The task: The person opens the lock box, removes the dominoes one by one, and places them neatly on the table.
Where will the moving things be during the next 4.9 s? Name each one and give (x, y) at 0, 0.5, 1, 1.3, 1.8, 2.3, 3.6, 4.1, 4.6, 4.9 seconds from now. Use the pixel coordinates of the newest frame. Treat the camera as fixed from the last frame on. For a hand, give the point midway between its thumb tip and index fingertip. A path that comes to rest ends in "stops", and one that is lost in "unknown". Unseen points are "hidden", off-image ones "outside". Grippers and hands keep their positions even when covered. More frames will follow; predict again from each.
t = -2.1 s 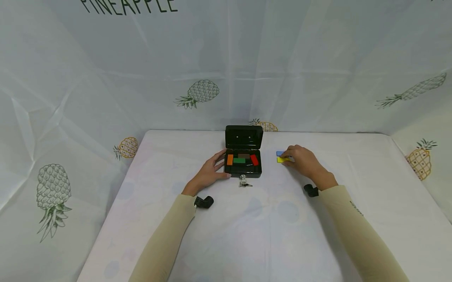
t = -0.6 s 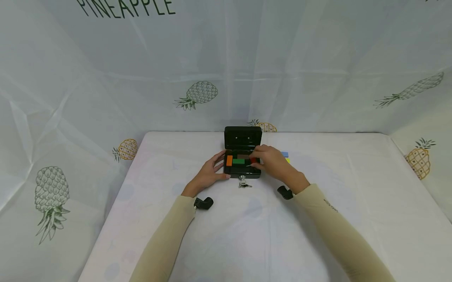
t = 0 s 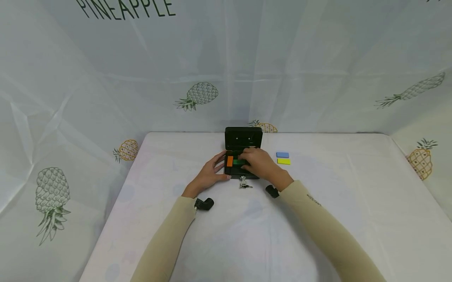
green domino: (239, 162) (239, 162) (238, 163) (239, 165) (240, 165) (249, 162) (284, 165) stops
right hand: (241, 165) (242, 165) (240, 165) (242, 165) (242, 166) (252, 164) (289, 168) stops

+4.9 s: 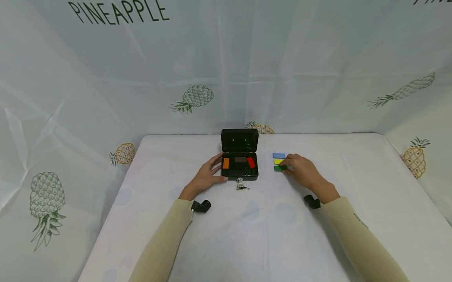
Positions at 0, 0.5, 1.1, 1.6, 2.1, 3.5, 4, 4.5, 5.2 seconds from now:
orange domino: (226, 163) (226, 163) (226, 163) (226, 163) (226, 163) (231, 168) (230, 169) (240, 163) (264, 164)
right hand: (285, 171) (284, 171) (269, 167) (251, 167) (237, 168) (231, 168) (232, 170) (243, 165) (269, 167)

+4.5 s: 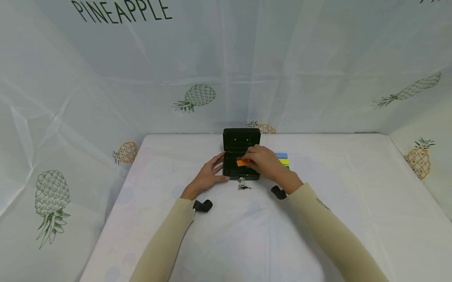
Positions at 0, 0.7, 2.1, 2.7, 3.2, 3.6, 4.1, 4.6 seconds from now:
orange domino: (242, 163) (266, 164) (282, 175) stops
right hand: (245, 165) (271, 167) (289, 178) (288, 178) (289, 178) (283, 173) (264, 167) (250, 168)

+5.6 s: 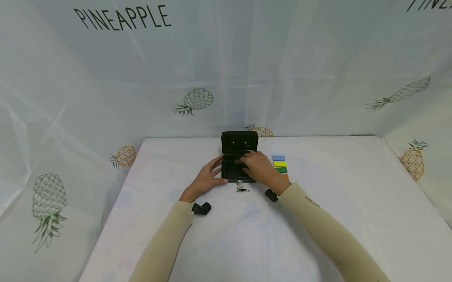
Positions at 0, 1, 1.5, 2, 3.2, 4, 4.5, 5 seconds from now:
dark brown domino: (239, 161) (238, 166) (239, 167) (249, 167) (279, 182) (282, 185) (282, 183) (277, 185)
right hand: (241, 167) (240, 170) (240, 170) (251, 170) (284, 185) (288, 189) (287, 187) (269, 175)

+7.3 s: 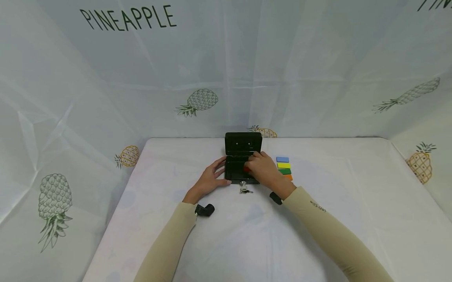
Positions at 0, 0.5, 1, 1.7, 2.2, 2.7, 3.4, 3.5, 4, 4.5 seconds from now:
red domino: (247, 169) (246, 171) (247, 169) (261, 170) (276, 173) (285, 181) (287, 190) stops
right hand: (249, 171) (247, 173) (248, 171) (264, 171) (280, 177) (291, 185) (291, 193) (291, 193) stops

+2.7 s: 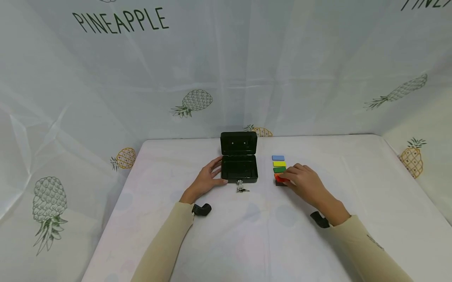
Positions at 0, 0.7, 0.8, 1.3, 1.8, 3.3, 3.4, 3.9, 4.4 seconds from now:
red domino: (281, 179) (283, 188) stops
right hand: (286, 183) (286, 190) (286, 191) (285, 193) (286, 194) (287, 194) (287, 193) (289, 191) (292, 189)

